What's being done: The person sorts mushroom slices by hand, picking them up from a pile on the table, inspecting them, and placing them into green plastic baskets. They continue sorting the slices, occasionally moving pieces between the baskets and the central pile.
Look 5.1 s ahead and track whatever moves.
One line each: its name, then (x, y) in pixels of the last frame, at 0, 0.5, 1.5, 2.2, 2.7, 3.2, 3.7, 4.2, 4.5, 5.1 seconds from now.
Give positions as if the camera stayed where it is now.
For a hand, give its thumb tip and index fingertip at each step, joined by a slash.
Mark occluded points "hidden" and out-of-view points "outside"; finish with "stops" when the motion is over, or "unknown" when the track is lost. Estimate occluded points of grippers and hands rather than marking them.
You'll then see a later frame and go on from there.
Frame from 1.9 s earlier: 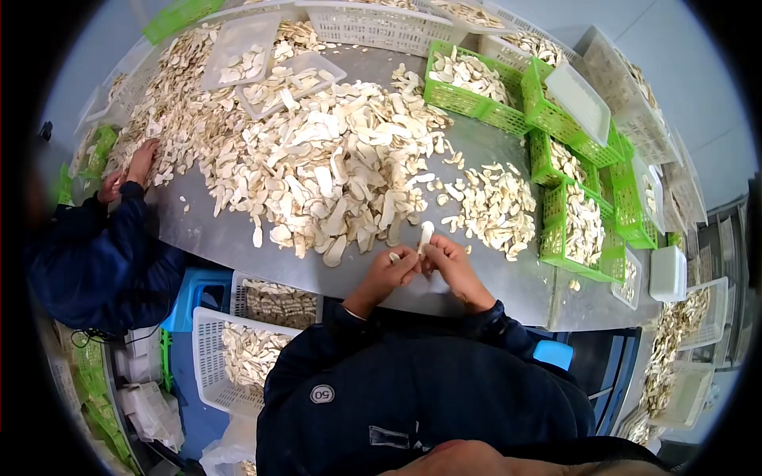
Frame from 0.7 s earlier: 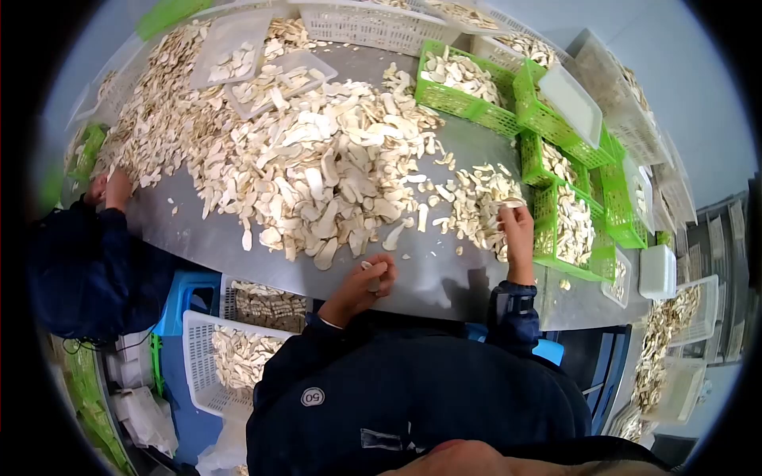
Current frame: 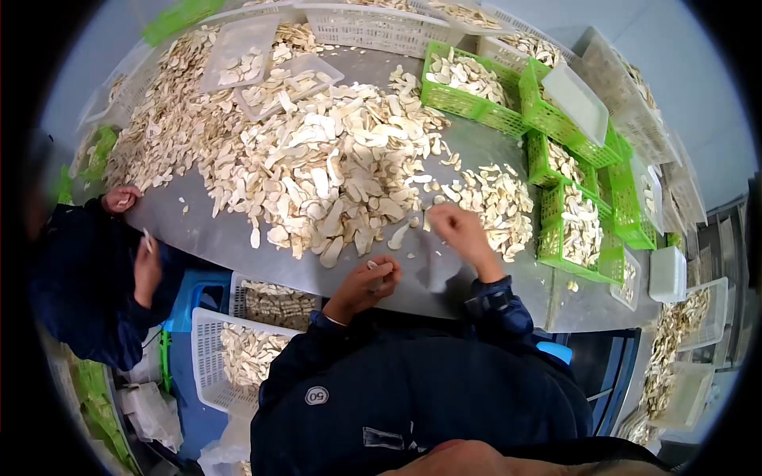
handful of mushroom slices: (371, 264) (372, 265) (371, 264) (372, 264) (372, 264) (370, 264) (371, 263) (388, 259) stops
narrow mushroom slice: (426, 220) (426, 220) (432, 210) (414, 218) (570, 194) hidden hidden hidden hidden hidden
curved mushroom slice: (398, 237) (421, 229) hidden hidden hidden hidden hidden hidden hidden hidden
broad mushroom slice: hidden hidden hidden hidden hidden hidden (439, 211) (428, 254) (415, 266) hidden
left hand: (388, 267)/(397, 267) (390, 267)/(400, 268) (386, 261)/(397, 266) (387, 263)/(398, 261) (388, 263)/(399, 261) (385, 263)/(397, 258) (386, 262)/(397, 261) (409, 259)/(415, 256) (412, 258)/(416, 266) (410, 257)/(415, 260)
right hand: (437, 221)/(435, 215) (429, 240)/(436, 236) (433, 220)/(445, 219) (427, 227)/(424, 232) (545, 198)/(538, 191) (403, 212)/(403, 201) (445, 215)/(443, 222) (438, 253)/(436, 252) (422, 267)/(422, 262) (579, 185)/(576, 188)

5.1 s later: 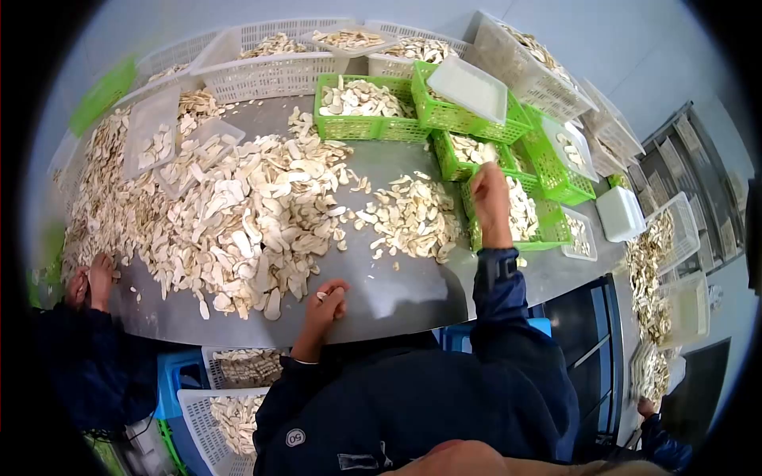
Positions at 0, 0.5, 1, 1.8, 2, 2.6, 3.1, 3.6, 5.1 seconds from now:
left hand: (341, 289)/(347, 290) (328, 292)/(337, 288) (325, 295)/(332, 288) stops
right hand: (484, 168)/(482, 173) (346, 238)/(340, 229) (331, 250)/(326, 236) (366, 258)/(367, 248) (384, 230)/(387, 217) (369, 237)/(371, 224) (339, 252)/(341, 244) (341, 238)/(349, 238) (375, 239)/(378, 235)

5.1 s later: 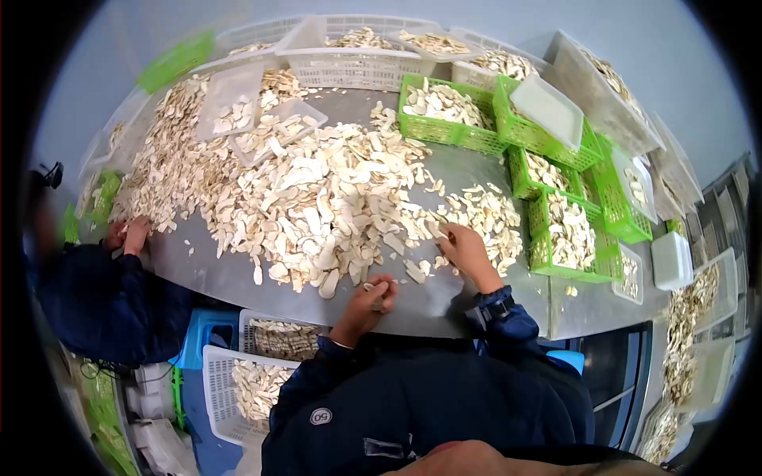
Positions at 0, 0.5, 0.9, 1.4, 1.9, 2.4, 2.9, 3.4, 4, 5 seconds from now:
flat white mushroom slice: hidden hidden hidden hidden (393, 241) (417, 250) (417, 250) (415, 248) (484, 225) hidden
right hand: (443, 241)/(446, 237) (333, 178)/(325, 169) (422, 232)/(421, 234) (446, 255)/(445, 241) (402, 247)/(409, 243) (412, 227)/(417, 220) (437, 224)/(443, 220) (426, 254)/(431, 252) (482, 233)/(478, 244) (396, 269)/(392, 254)

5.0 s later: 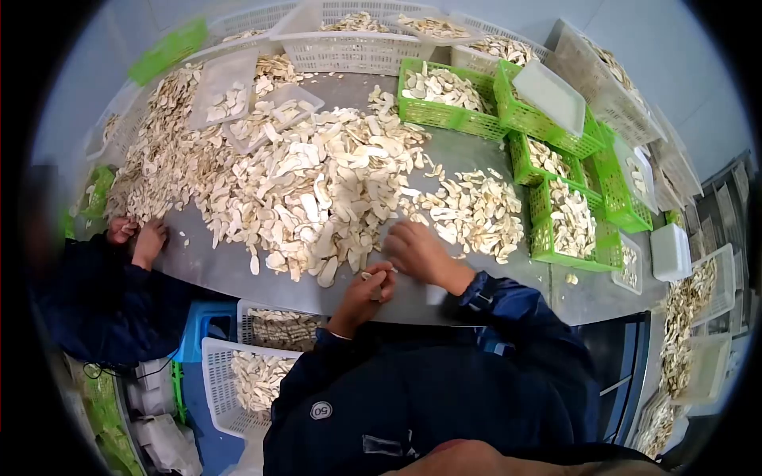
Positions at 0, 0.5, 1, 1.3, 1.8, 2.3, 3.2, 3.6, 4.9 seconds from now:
handful of mushroom slices: (366, 275) (365, 277) (364, 276) (367, 276) (366, 276) (366, 275) (376, 286) stops
small capped mushroom slice: hidden hidden hidden (407, 206) (407, 234) (407, 227) hidden hidden hidden
right hand: (396, 256)/(392, 240) (445, 182)/(448, 174) (382, 197)/(390, 199) (412, 206)/(413, 205) (412, 229)/(410, 234) (404, 198)/(401, 181) (396, 223)/(390, 215) (403, 214)/(404, 213) (398, 230)/(398, 217)

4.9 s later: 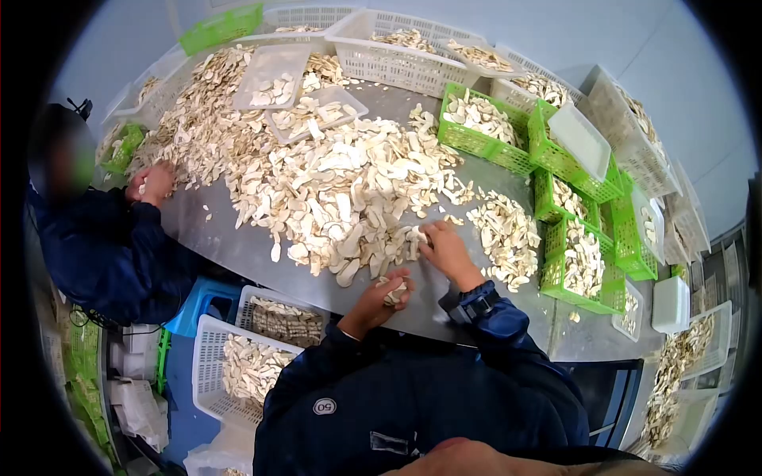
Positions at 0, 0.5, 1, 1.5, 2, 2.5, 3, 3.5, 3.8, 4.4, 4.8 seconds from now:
small narrow mushroom slice: hidden hidden hidden (424, 229) (440, 229) (435, 227) hidden hidden hidden hidden hidden
left hand: (398, 277)/(409, 272) (400, 279)/(409, 272) (399, 279)/(409, 273) (400, 278)/(409, 273) (400, 279)/(410, 272) (400, 280)/(410, 273) (404, 284)/(406, 292) (404, 283)/(406, 288) (406, 286)/(409, 290) stops
right hand: (423, 244)/(425, 232) (438, 240)/(442, 238) (439, 245)/(444, 247) (433, 241)/(436, 241) (442, 240)/(439, 240) (444, 241)/(443, 248) (414, 284)/(416, 287) (414, 285)/(416, 289) (426, 258)/(420, 263) (414, 270)/(410, 273) (435, 244)/(428, 242)

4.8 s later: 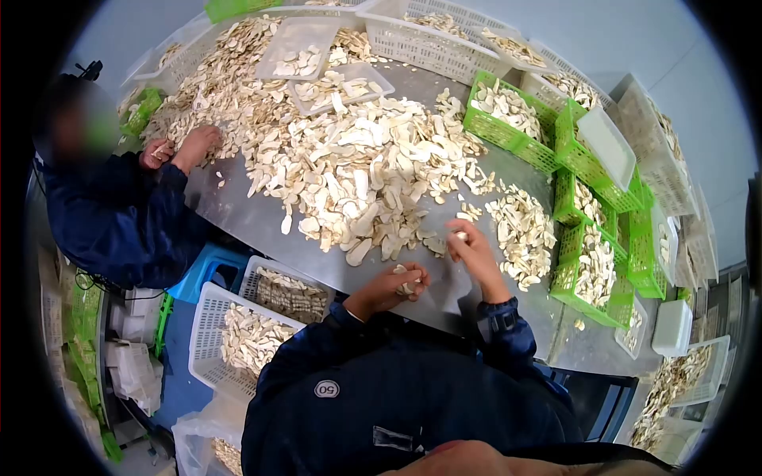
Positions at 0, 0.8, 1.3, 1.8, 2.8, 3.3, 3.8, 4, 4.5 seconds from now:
pale mushroom slice: hidden hidden hidden hidden hidden (438, 241) (459, 227) (480, 227) (483, 222)
left hand: (419, 271)/(425, 276) (422, 288)/(426, 298) (420, 282)/(426, 293) (419, 279)/(427, 284) (417, 274)/(426, 256) (414, 272)/(422, 249) (411, 276)/(426, 259) stops
right hand: (452, 232)/(445, 229) (404, 247)/(403, 228) (456, 249)/(470, 238) (460, 246)/(464, 230) (448, 246)/(452, 242) (442, 251)/(445, 251) (463, 236)/(469, 236) (481, 238)/(486, 241) (441, 241)/(457, 240)

